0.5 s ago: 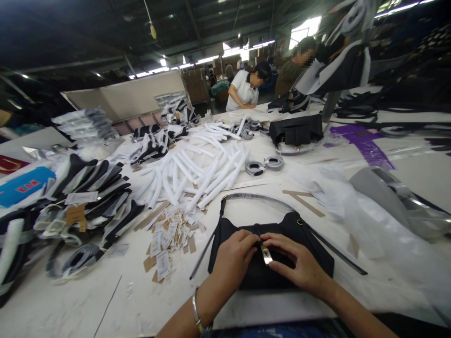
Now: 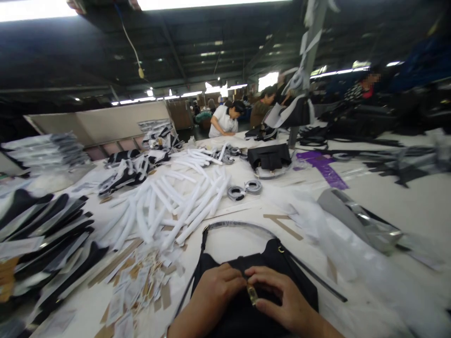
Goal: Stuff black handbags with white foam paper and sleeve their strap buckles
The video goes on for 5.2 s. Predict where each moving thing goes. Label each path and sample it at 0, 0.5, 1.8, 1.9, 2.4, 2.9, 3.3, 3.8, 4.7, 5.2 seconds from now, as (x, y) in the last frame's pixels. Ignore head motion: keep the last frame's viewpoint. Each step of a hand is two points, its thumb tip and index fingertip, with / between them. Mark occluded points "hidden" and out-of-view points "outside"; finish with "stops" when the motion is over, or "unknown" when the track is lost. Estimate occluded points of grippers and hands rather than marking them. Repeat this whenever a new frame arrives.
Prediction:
black handbag with gold clasp: (254, 289) (253, 279) (255, 295) stops
left hand: (244, 285)/(248, 286) (245, 283)/(241, 288) (244, 272)/(249, 271) (245, 273)/(251, 270) (254, 272)/(259, 274) (249, 269)/(252, 271) (242, 267)/(241, 268) (248, 293)/(251, 285) (246, 284)/(250, 288) (247, 285)/(250, 288)
right hand: (256, 303)/(248, 284) (257, 306)/(248, 284) (255, 304)/(254, 249) (255, 301)/(254, 249) (257, 298)/(257, 250) (256, 298)/(256, 248) (256, 297)/(252, 251) (256, 283)/(247, 269) (257, 280)/(249, 276) (258, 283)/(250, 279)

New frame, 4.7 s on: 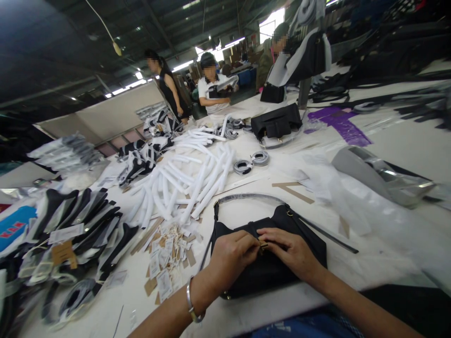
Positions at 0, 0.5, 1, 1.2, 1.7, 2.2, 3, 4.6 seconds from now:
left hand: (256, 247)/(259, 250) (257, 247)/(260, 250) (258, 249)/(261, 252) (257, 250)/(259, 252) (259, 252)/(261, 253) (261, 261)/(267, 254) (266, 258)/(264, 261) (256, 228)/(255, 228)
right hand: (266, 243)/(259, 241) (267, 245)/(260, 242) (268, 250)/(257, 246) (266, 264)/(258, 244) (264, 264)/(257, 246) (264, 264)/(257, 245) (264, 267)/(258, 244) (267, 251)/(260, 222)

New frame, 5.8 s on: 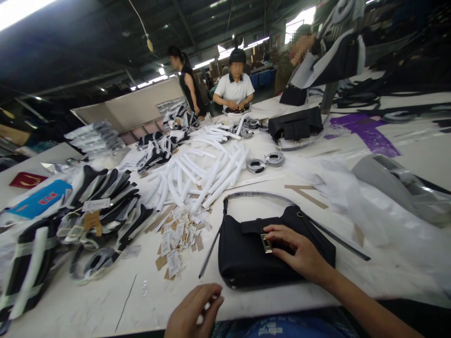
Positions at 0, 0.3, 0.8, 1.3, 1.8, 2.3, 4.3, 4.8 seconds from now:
black handbag with gold clasp: (273, 252) (276, 248) (278, 246) (279, 245) (280, 244) (279, 245) hidden hidden
left hand: (218, 299)/(220, 291) (270, 255)/(273, 248) (267, 250)/(270, 255) (271, 248)/(269, 256) (263, 252)/(266, 255) (269, 252)/(273, 256) unknown

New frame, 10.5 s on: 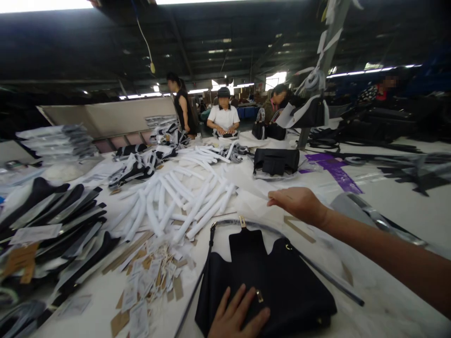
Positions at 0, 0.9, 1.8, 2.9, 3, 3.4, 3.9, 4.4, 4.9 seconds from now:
white foam paper sheet: (255, 202) (261, 288) (265, 288) (260, 280) stops
left hand: (251, 325)/(271, 316) (246, 335)/(261, 311) (262, 324)/(263, 290) (253, 319)/(256, 287) (253, 319)/(256, 287) (253, 319)/(257, 287) (253, 317)/(257, 289) (253, 320)/(254, 293) (249, 329)/(254, 288)
right hand: (272, 203)/(268, 200) (272, 331)/(242, 304) outside/(246, 306) (274, 293)/(263, 294) (274, 293)/(264, 295) (276, 293)/(265, 296) (274, 295)/(264, 295) (280, 307)/(261, 298) (279, 306)/(258, 281)

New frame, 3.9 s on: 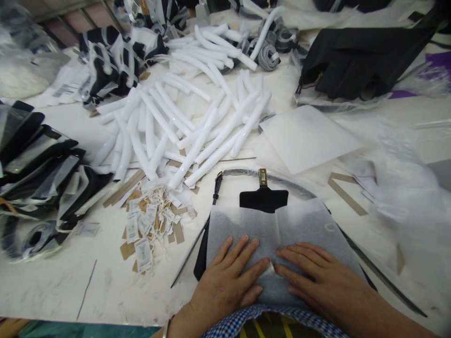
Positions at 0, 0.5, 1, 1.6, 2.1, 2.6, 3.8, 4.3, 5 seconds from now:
black handbag with gold clasp: (275, 256) (275, 256) (275, 256) (275, 256) (267, 242) (265, 247) (275, 256) (277, 264) (272, 255)
white foam paper sheet: (276, 252) (273, 253) (272, 252) (269, 237) (268, 241) (268, 245) (279, 267) (277, 267) (267, 267)
left hand: (258, 285)/(268, 262) (257, 287)/(263, 262) (250, 289)/(265, 263) (245, 242)/(246, 221) (255, 233)/(248, 228) (251, 224)/(254, 211) (271, 294)/(274, 251) (270, 296)/(274, 255) (270, 301)/(279, 290)
right hand: (290, 277)/(275, 269) (293, 284)/(271, 272) (291, 280)/(272, 255) (294, 244)/(284, 223) (301, 230)/(293, 222) (292, 217)/(273, 212) (274, 210)/(267, 191) (286, 250)/(268, 237) (287, 273)/(265, 265)

